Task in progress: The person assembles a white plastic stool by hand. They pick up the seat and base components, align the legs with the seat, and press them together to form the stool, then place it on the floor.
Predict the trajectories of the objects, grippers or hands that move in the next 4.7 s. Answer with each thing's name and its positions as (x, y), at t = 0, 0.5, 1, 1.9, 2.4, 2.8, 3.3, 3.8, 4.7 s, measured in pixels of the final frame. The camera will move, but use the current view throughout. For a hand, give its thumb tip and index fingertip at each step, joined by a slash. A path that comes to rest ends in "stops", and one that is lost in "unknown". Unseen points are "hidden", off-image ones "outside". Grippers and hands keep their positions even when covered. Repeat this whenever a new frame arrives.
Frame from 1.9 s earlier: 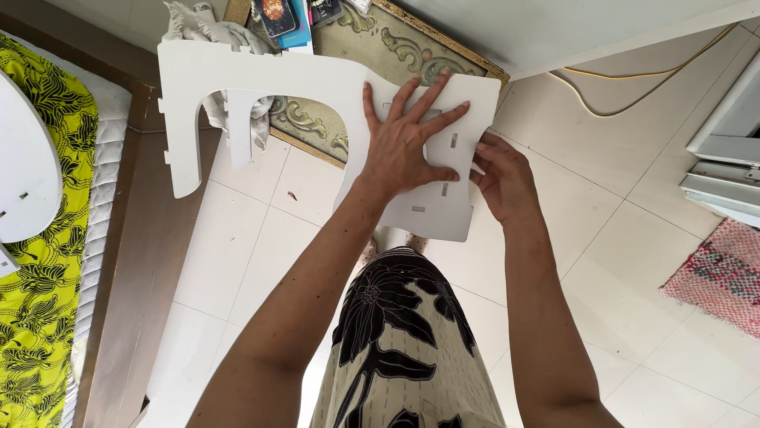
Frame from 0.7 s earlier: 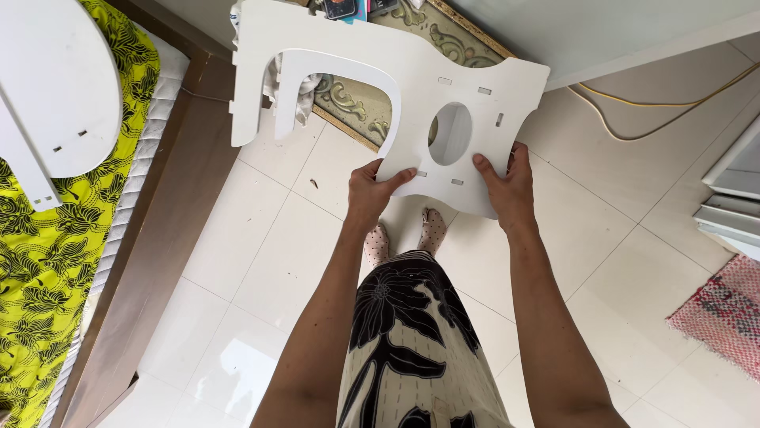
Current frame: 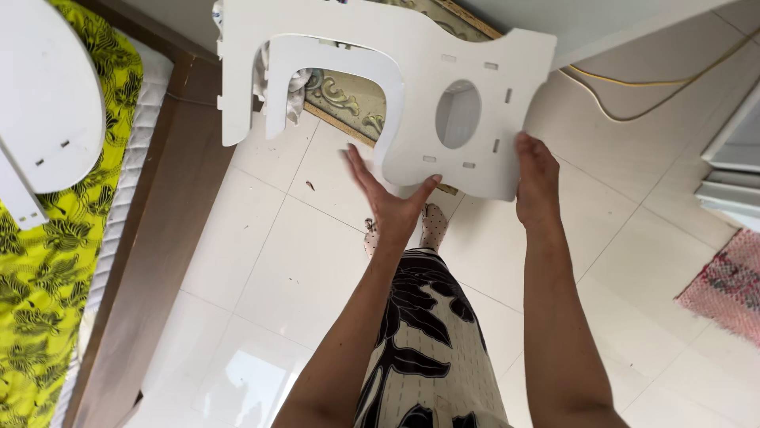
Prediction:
white plastic stool frame with slotted side panels: (416, 95) (453, 98) (443, 78) (433, 90) (424, 99) (418, 98) (418, 95) (416, 88) (421, 82)
left hand: (438, 178)/(356, 146) (529, 223)/(506, 125) (542, 126)/(490, 42) (481, 135)/(456, 116) (486, 140)/(473, 134) (488, 136)/(477, 108) (494, 129)/(485, 120) (495, 129)/(483, 123) (496, 130)/(485, 105)
right hand: (523, 136)/(508, 137) (564, 169)/(521, 161) (551, 167)/(507, 161) (512, 160)/(499, 147) (524, 153)/(508, 145) (518, 146)/(504, 142) (515, 137)/(505, 138) (509, 136)/(499, 136) (510, 136)/(511, 119)

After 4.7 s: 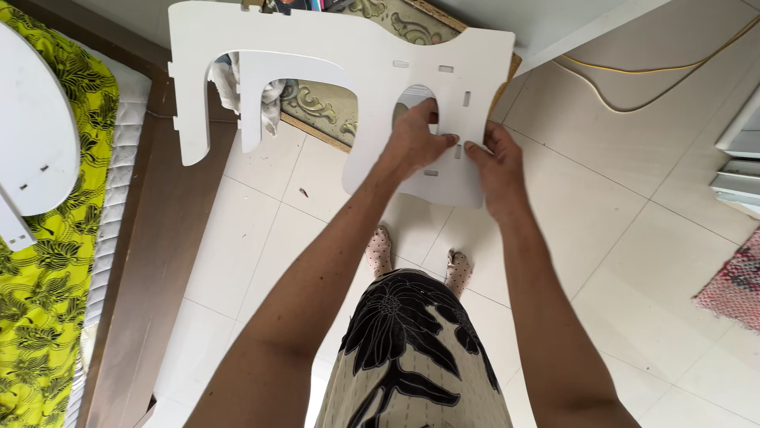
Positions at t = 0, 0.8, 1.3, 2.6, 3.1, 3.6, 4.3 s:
left hand: (456, 138)/(445, 112) (460, 142)/(449, 118) (459, 142)/(448, 116) (461, 142)/(442, 117) (388, 119)/(342, 78) (375, 156)/(368, 157) (364, 154)/(364, 152)
right hand: (470, 143)/(471, 126) (484, 98)/(480, 97) (476, 102)/(475, 109) (531, 97)/(534, 99) (476, 105)/(484, 105) (458, 140)/(493, 114) (394, 154)/(413, 155)

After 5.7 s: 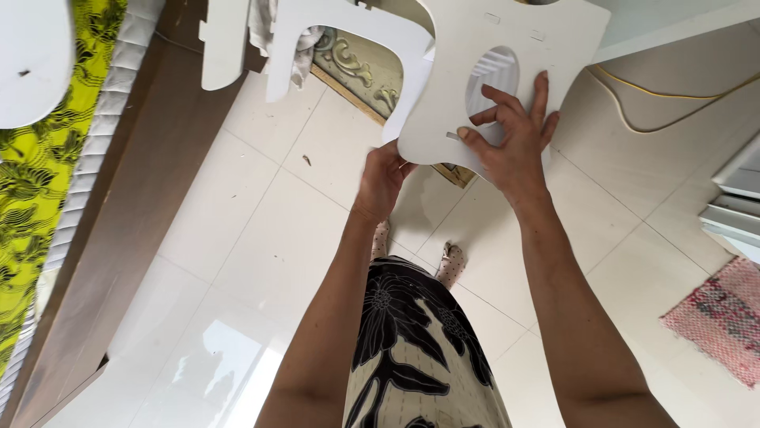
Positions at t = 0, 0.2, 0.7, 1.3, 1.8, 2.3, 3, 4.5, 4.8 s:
left hand: (395, 138)/(420, 133) (442, 126)/(436, 126) (436, 123)/(429, 124) (431, 128)/(428, 127) (436, 123)/(430, 119) stops
right hand: (458, 135)/(470, 132) (467, 132)/(477, 123) (572, 87)/(545, 129) (520, 143)/(544, 129) (563, 93)/(546, 146) (479, 94)/(487, 137) (479, 126)/(478, 126) (564, 103)/(549, 147) (548, 131)/(528, 166)

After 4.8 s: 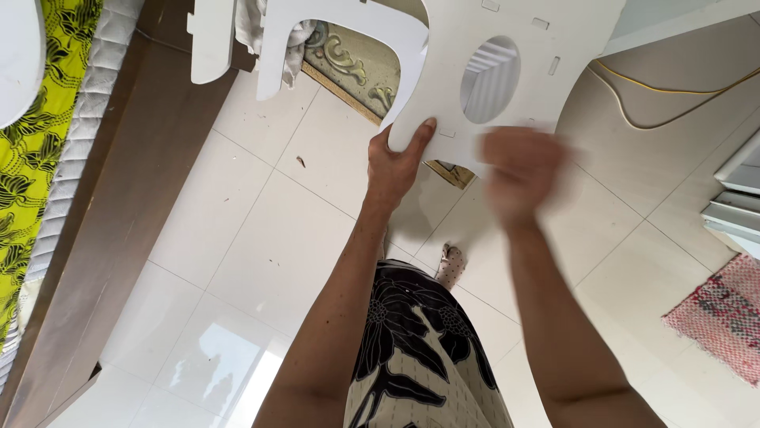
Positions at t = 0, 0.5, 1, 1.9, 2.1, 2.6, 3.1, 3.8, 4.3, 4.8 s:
white plastic stool frame with slotted side panels: (444, 59) (438, 62) (437, 63) (439, 65) (438, 64) (444, 54) (453, 57) (490, 82) (465, 83) (465, 98)
left hand: (429, 124)/(428, 119) (426, 128)/(427, 123) (426, 129)/(423, 126) (459, 194)/(440, 64) (461, 193)/(440, 61) (433, 132)/(384, 91) (444, 164)/(428, 109) (394, 134)/(369, 108) (369, 124)/(369, 92) (395, 117)/(384, 99)
right hand: (544, 135)/(523, 169) (652, 72)/(619, 88) (644, 44)/outside (590, 95)/(617, 37) (553, 92)/(584, 33) (482, 87)/(515, 53) (427, 91)/(486, 62) (548, 104)/(569, 68) (535, 127)/(540, 82) (536, 141)/(530, 108)

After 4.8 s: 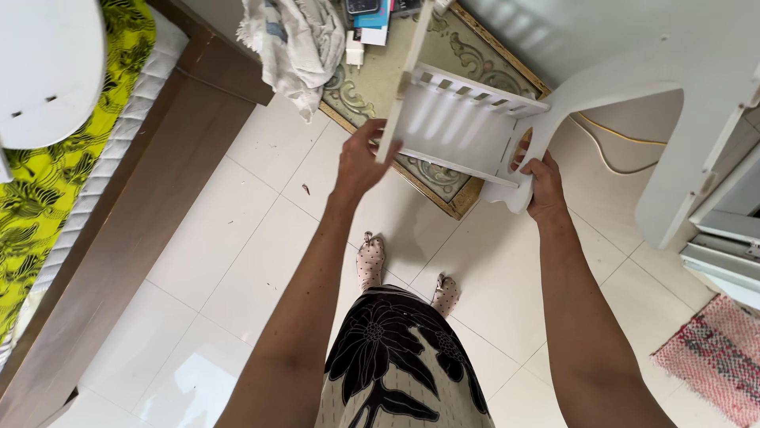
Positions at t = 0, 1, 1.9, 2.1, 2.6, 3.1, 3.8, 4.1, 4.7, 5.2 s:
white plastic stool frame with slotted side panels: (461, 128) (455, 138) (455, 138) (453, 139) (459, 126) (445, 110) outside stops
left hand: (397, 139)/(387, 123) (409, 61)/(413, 60) (393, 74)/(396, 64) (390, 102)/(390, 104) (396, 98)/(397, 99) (339, 68)/(360, 84) (345, 97)/(344, 101) (357, 85)/(343, 82) (370, 61)/(365, 45) outside
right hand: (525, 169)/(521, 141) (574, 101)/(544, 103) (597, 120)/(551, 123) (575, 141)/(531, 137) (573, 133)/(543, 124) (545, 139)/(518, 125) (556, 158)/(528, 162) (544, 131)/(531, 137) (621, 160)/(602, 146) outside/(758, 111)

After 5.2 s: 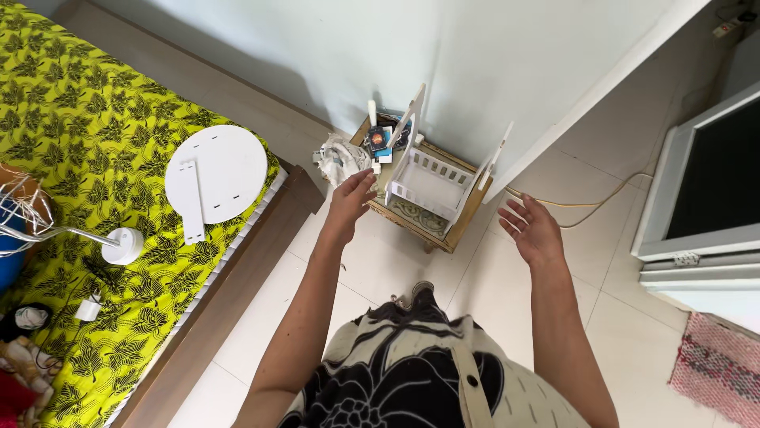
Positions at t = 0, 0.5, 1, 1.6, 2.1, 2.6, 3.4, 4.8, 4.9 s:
flat white plastic strip with slots: (190, 201) (190, 201) (190, 201) (190, 201) (190, 201) (190, 201) (190, 201) (111, 240) (99, 230)
left hand: (369, 178)/(370, 173) (357, 208)/(357, 202) (355, 246)/(353, 237) (255, 297)/(255, 287) (117, 334)/(121, 324) (63, 319)/(70, 312) (101, 281)/(99, 282) (84, 263)/(79, 266) (74, 254)/(73, 259)
right hand: (527, 198)/(520, 197) (512, 200)/(505, 200) (460, 217)/(457, 216) (355, 236)/(353, 235) (236, 257)/(240, 256) (175, 253)/(182, 253) (165, 268)/(180, 261) (111, 232)/(114, 242) (104, 218)/(102, 234)

